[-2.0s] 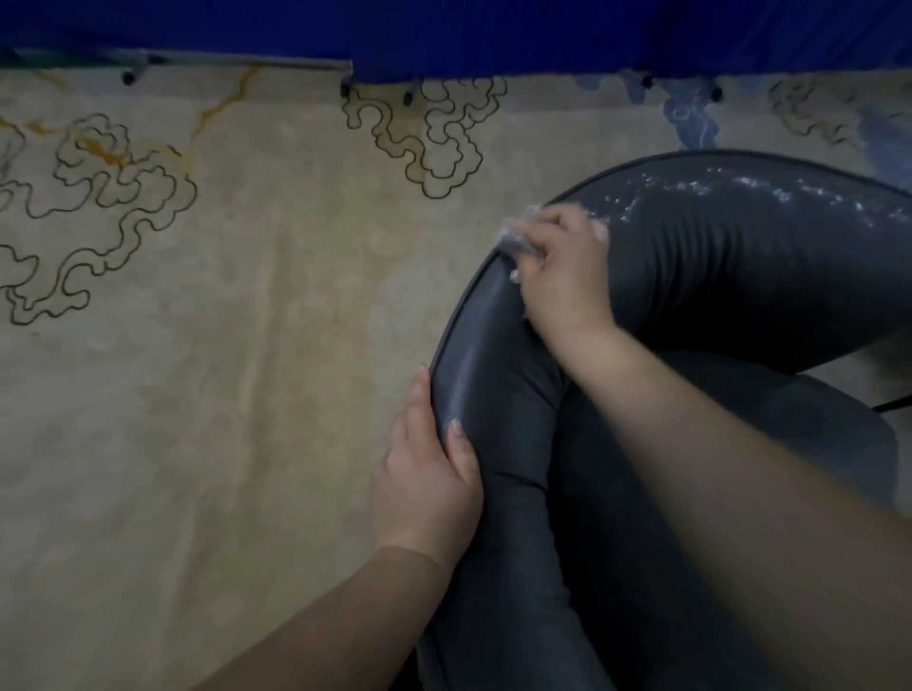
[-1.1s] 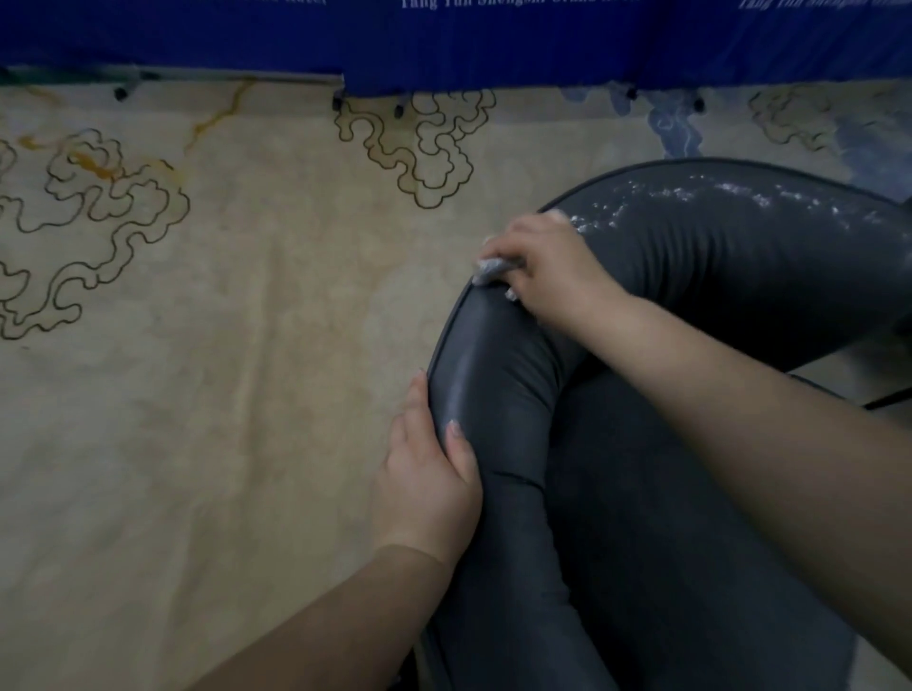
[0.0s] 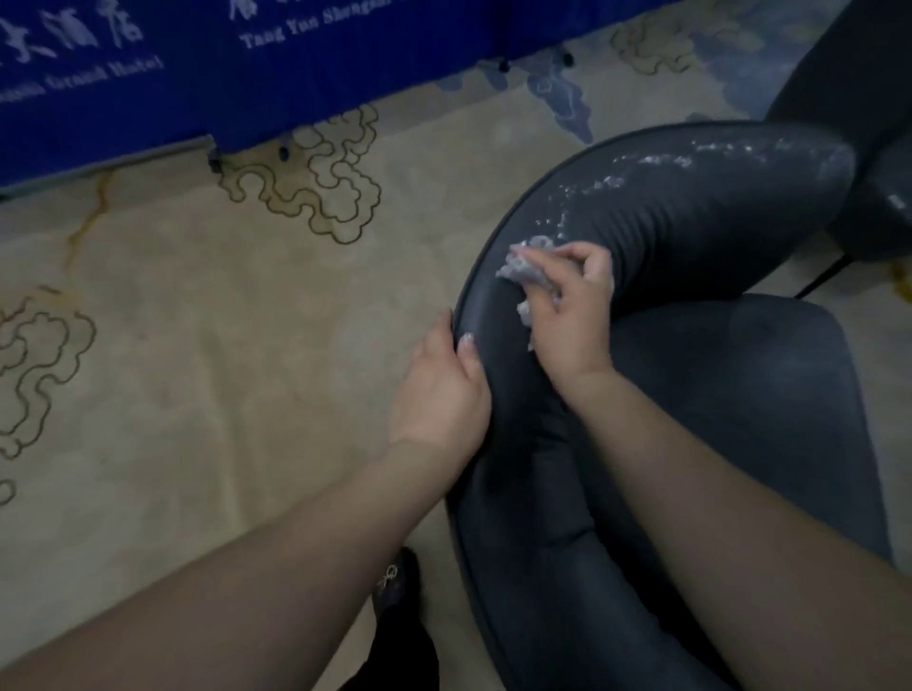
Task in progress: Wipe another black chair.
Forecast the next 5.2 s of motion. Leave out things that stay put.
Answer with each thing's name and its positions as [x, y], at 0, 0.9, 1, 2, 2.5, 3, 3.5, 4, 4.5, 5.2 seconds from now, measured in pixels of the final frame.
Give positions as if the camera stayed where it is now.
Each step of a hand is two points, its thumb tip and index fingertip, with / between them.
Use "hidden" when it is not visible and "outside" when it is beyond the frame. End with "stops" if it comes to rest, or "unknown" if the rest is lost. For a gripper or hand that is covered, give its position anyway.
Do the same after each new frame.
crumpled grey rag: [526, 265] [529, 211] [561, 212] [559, 193] [560, 212] [561, 270] [563, 282] [558, 285] [623, 176] [656, 174]
left hand: [463, 332]/[447, 307] [489, 259]/[486, 246] [489, 261]/[486, 245] [489, 261]/[484, 248] [485, 264]/[483, 250] [485, 263]/[482, 251] [497, 265]/[488, 261] [509, 246]/[493, 249] [571, 193]/[595, 144] [594, 156]/[675, 109]
right hand: [525, 274]/[515, 247] [508, 229]/[506, 213] [550, 226]/[547, 206] [545, 202]/[552, 177] [542, 220]/[547, 198] [546, 280]/[549, 251] [544, 295]/[551, 263] [545, 286]/[558, 256] [611, 176]/[652, 145] [644, 179]/[682, 157]

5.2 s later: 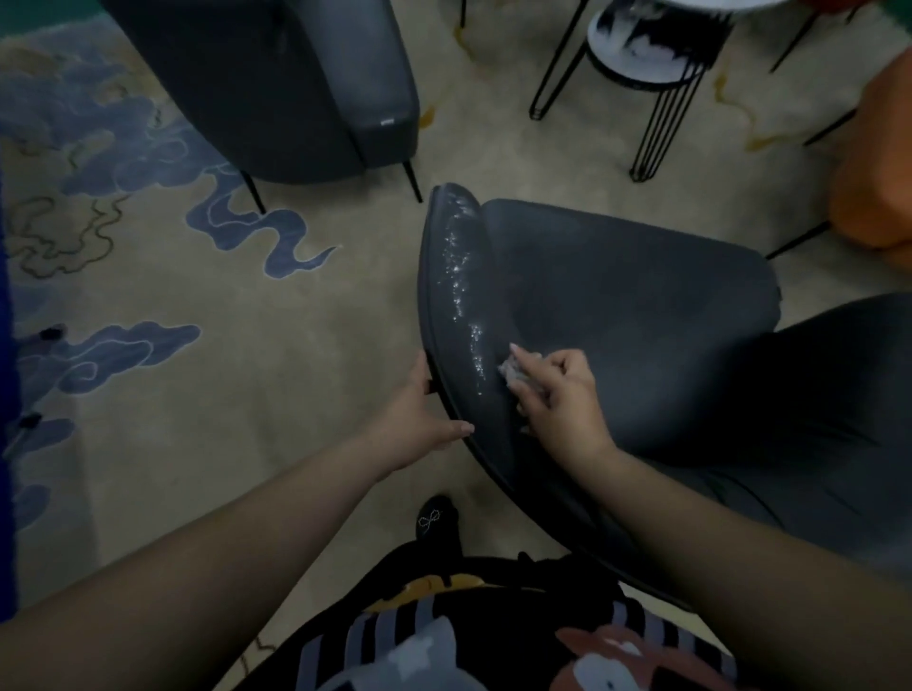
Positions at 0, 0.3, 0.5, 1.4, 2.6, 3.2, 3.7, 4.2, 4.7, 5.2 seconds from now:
crumpled grey rag: [516, 372] [502, 362] [487, 369] [463, 291] [477, 215] [461, 191] [452, 214] [459, 205] [462, 190] [471, 251]
left hand: [472, 424]/[448, 341] [463, 419]/[446, 337] [469, 417]/[449, 340] [455, 370]/[415, 291] [434, 256]/[410, 237] stops
right hand: [514, 382]/[505, 347] [502, 369]/[492, 333] [480, 387]/[465, 351] [459, 305]/[448, 269] [481, 218]/[477, 189] [461, 179]/[461, 166] [450, 223]/[444, 196] [460, 202]/[459, 183] [463, 179]/[462, 167] [474, 248]/[472, 226]

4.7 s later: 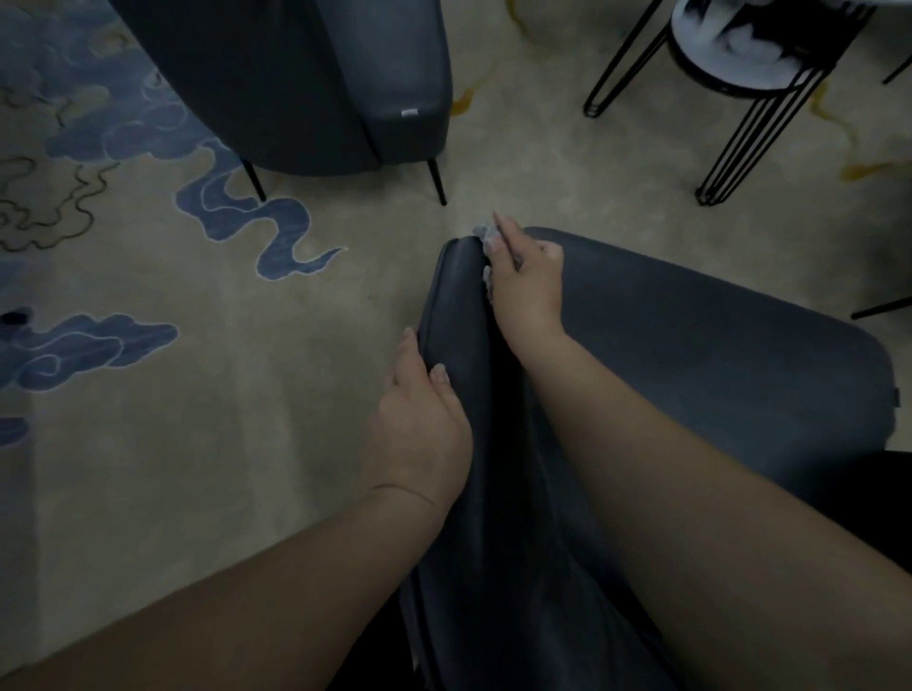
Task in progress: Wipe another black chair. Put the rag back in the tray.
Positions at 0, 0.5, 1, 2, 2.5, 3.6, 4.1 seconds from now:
crumpled grey rag: [490, 246] [492, 356] [498, 402] [588, 514] [386, 310] outside outside
left hand: [434, 365]/[406, 326] [434, 365]/[406, 327] [431, 366]/[404, 329] [358, 453]/[358, 369] [75, 287]/[109, 211] outside outside
right hand: [494, 233]/[495, 212] [498, 352]/[498, 317] [501, 406]/[502, 361] [586, 514]/[594, 448] [378, 295]/[406, 244] outside outside

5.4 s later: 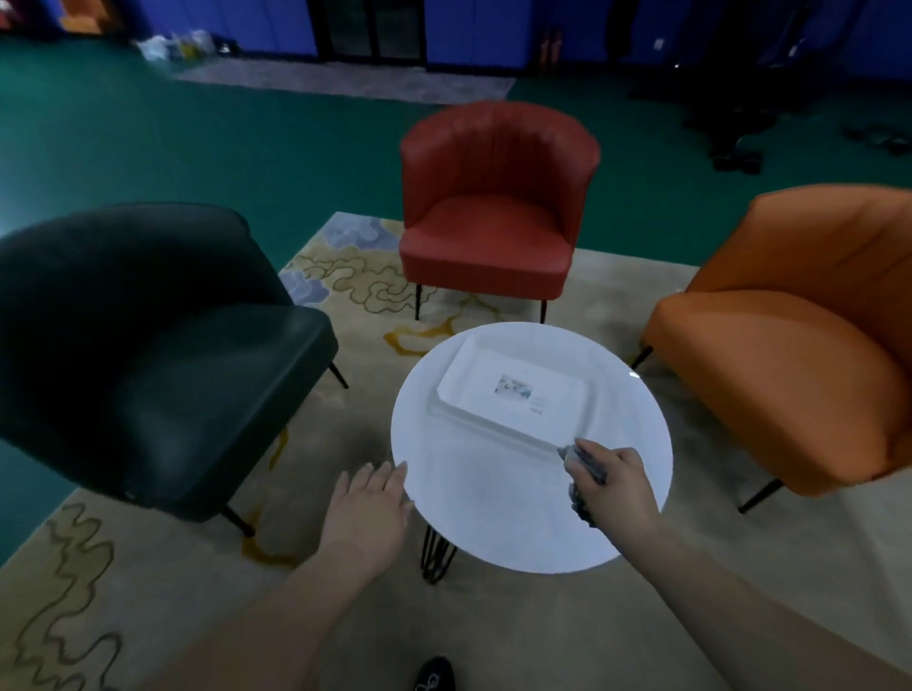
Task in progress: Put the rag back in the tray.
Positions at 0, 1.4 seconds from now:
crumpled grey rag: [583, 467] [525, 387]
left hand: [410, 491]/[402, 455] [488, 396]/[493, 364]
right hand: [572, 462]/[572, 460] [522, 389]/[536, 373]

